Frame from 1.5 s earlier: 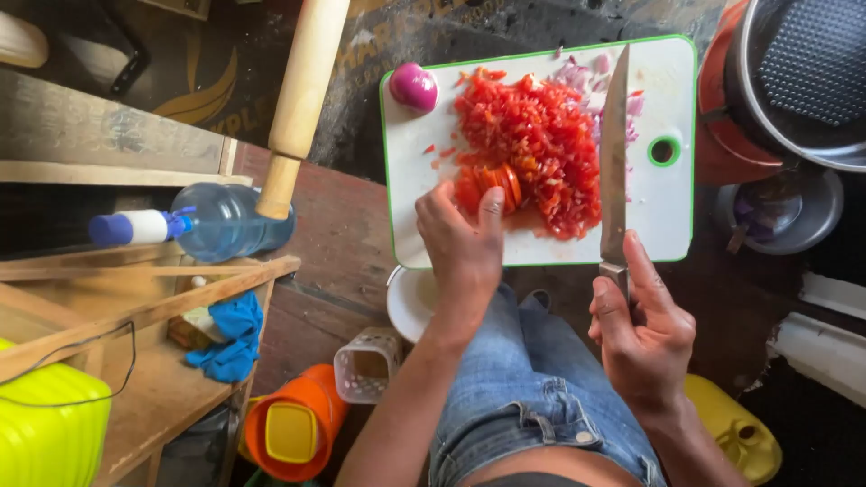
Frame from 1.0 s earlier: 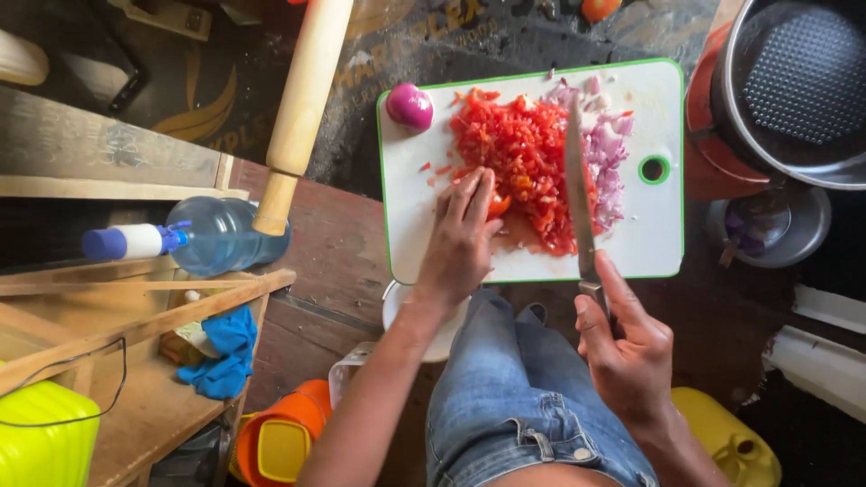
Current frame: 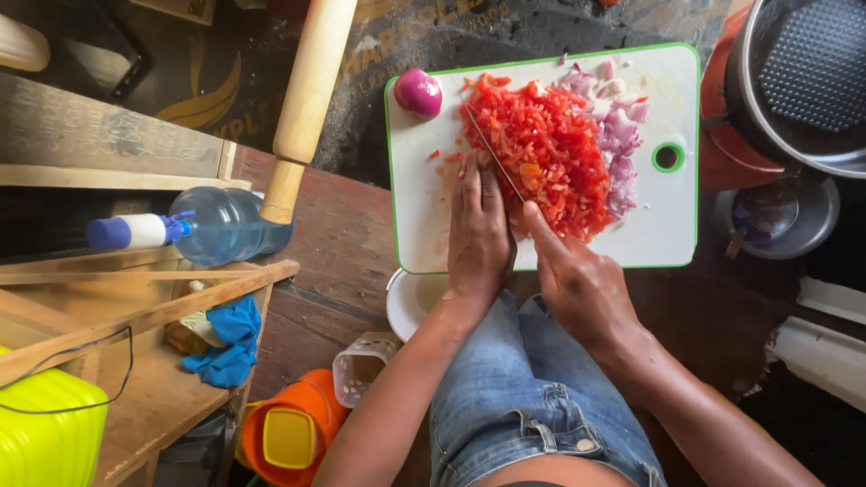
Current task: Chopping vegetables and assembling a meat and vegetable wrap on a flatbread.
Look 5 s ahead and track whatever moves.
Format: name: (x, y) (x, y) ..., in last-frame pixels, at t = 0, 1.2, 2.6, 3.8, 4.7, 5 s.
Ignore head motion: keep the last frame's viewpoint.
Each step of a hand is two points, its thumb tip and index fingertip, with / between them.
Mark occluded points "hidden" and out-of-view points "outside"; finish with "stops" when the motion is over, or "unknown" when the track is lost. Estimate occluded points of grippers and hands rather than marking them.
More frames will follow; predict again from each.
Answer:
kitchen knife: (518, 193) (535, 233) (522, 227) (523, 218) (519, 233) (492, 196)
sliced tomato half: (509, 206) hidden hidden (498, 213) stops
left hand: (504, 200)/(485, 157) (494, 207)/(487, 162) (490, 213)/(481, 165) (495, 213)/(480, 171) (482, 212)/(475, 168) (482, 219)/(473, 176)
right hand: (541, 253)/(525, 208) (560, 289)/(542, 249) (547, 292)/(535, 253) (540, 276)/(540, 232) (548, 299)/(532, 260) (515, 256)/(505, 207)

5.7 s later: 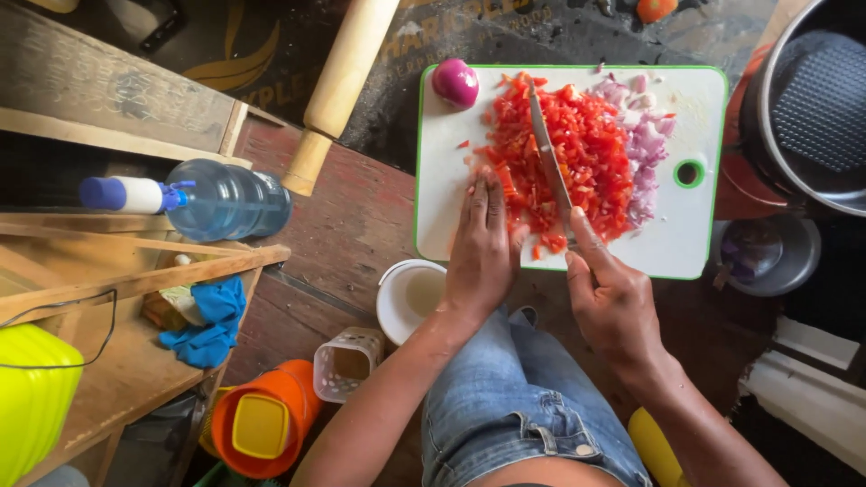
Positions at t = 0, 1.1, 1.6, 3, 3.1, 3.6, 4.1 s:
kitchen knife: (559, 185) (512, 189) (511, 187) (525, 206) (515, 200) (536, 204) (507, 207)
sliced tomato half: (509, 200) (506, 213) (504, 208) (499, 208) (499, 205) (487, 213) (493, 210)
left hand: (530, 224)/(496, 176) (499, 203)/(501, 174) (495, 199)/(499, 170) (487, 196)/(494, 178) (486, 197)/(496, 179) (497, 215)/(481, 182) (486, 204)/(484, 186)
right hand: (574, 264)/(575, 215) (529, 259)/(521, 212) (528, 257)/(519, 209) (543, 281)/(541, 236) (535, 266)/(531, 221) (556, 278)/(554, 232) (526, 275)/(520, 232)

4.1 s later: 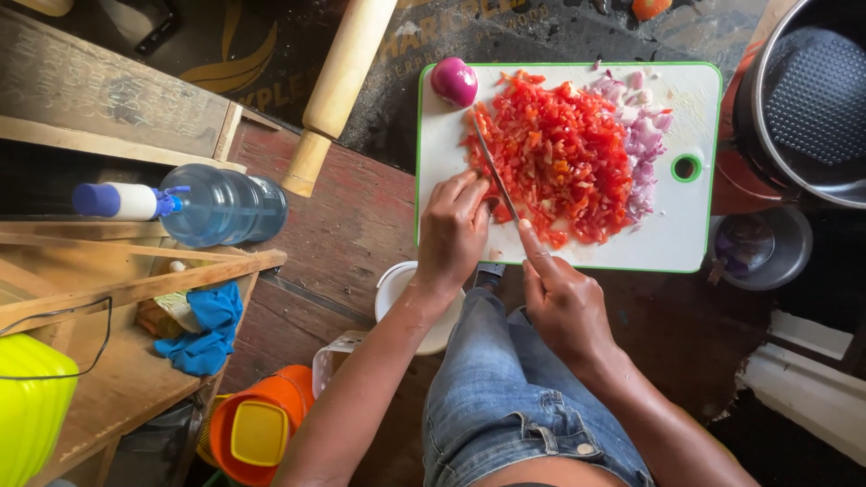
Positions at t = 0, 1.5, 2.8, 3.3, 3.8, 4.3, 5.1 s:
kitchen knife: (509, 203) (512, 207) (505, 224) (501, 225) (500, 242) (513, 242) (561, 222)
left hand: (487, 201)/(485, 183) (479, 185)/(487, 187) (473, 214)/(480, 204) (471, 212)/(477, 220) (468, 203)/(474, 210) (470, 208)/(475, 223) (496, 215)/(498, 206)
right hand: (528, 271)/(521, 228) (536, 266)/(523, 219) (537, 282)/(520, 245) (531, 275)/(511, 234) (539, 296)/(516, 253) (543, 300)/(523, 259) (578, 290)/(571, 242)

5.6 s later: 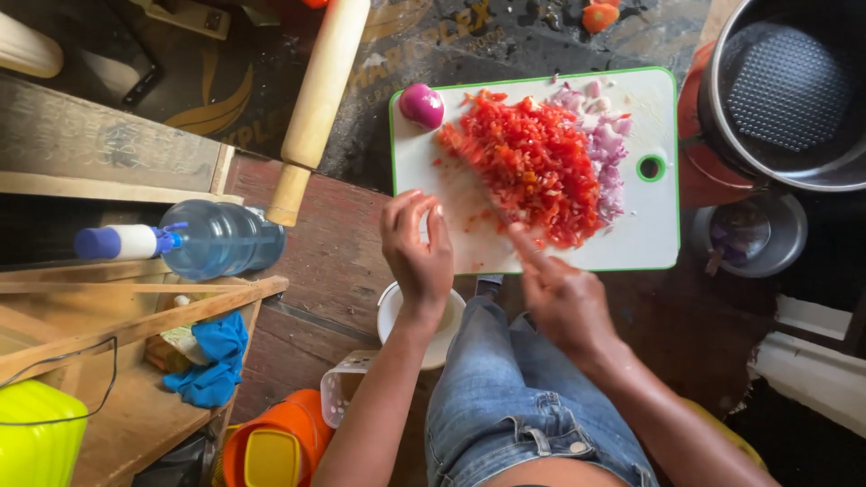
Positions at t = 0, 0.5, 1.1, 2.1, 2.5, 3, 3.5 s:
kitchen knife: (501, 212) (516, 264) (593, 204) (655, 264) (660, 264) outside outside
left hand: (435, 206)/(434, 204) (435, 201)/(441, 195) (441, 209)/(454, 195) (507, 207)/(552, 160) (576, 258)/(561, 216) outside outside
right hand: (526, 274)/(509, 232) (574, 315)/(549, 281) (615, 268)/(615, 226) (701, 327)/(749, 255) (686, 345)/(722, 283) outside outside

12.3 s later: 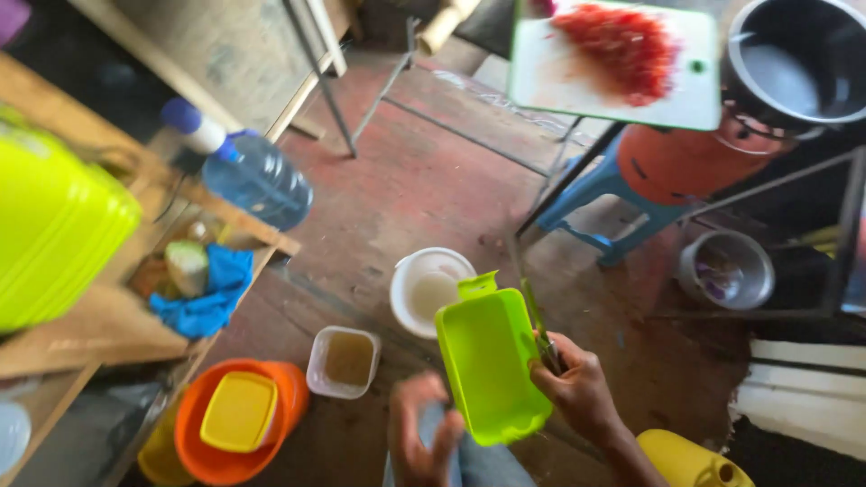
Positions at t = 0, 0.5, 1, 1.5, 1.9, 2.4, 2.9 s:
kitchen knife: (536, 321) (726, 110) (704, 74) (657, 158) (672, 129) (652, 156) (701, 101)
lime green plastic container: (492, 363) (580, 233) (618, 166) (620, 164) (607, 166) (603, 167) (614, 162)
pile of chopped tomato: (622, 47) (622, 47) (622, 47) (617, 46) (616, 31) (616, 36) (604, 56)
chopped red onion: (671, 45) (671, 45) (671, 45) (671, 26) (670, 21) (670, 21) (681, 15)
left hand: (456, 418)/(447, 396) (583, 241)/(567, 232) (633, 179)/(619, 175) (639, 184)/(627, 177) (623, 187)/(613, 185) (619, 187)/(607, 182) (632, 180)/(623, 176)
right hand: (530, 366)/(525, 346) (731, 165)/(728, 157) (720, 104)/(717, 97) (675, 190)/(678, 171) (712, 152)/(701, 134) (720, 170)/(690, 153) (717, 133)/(719, 120)

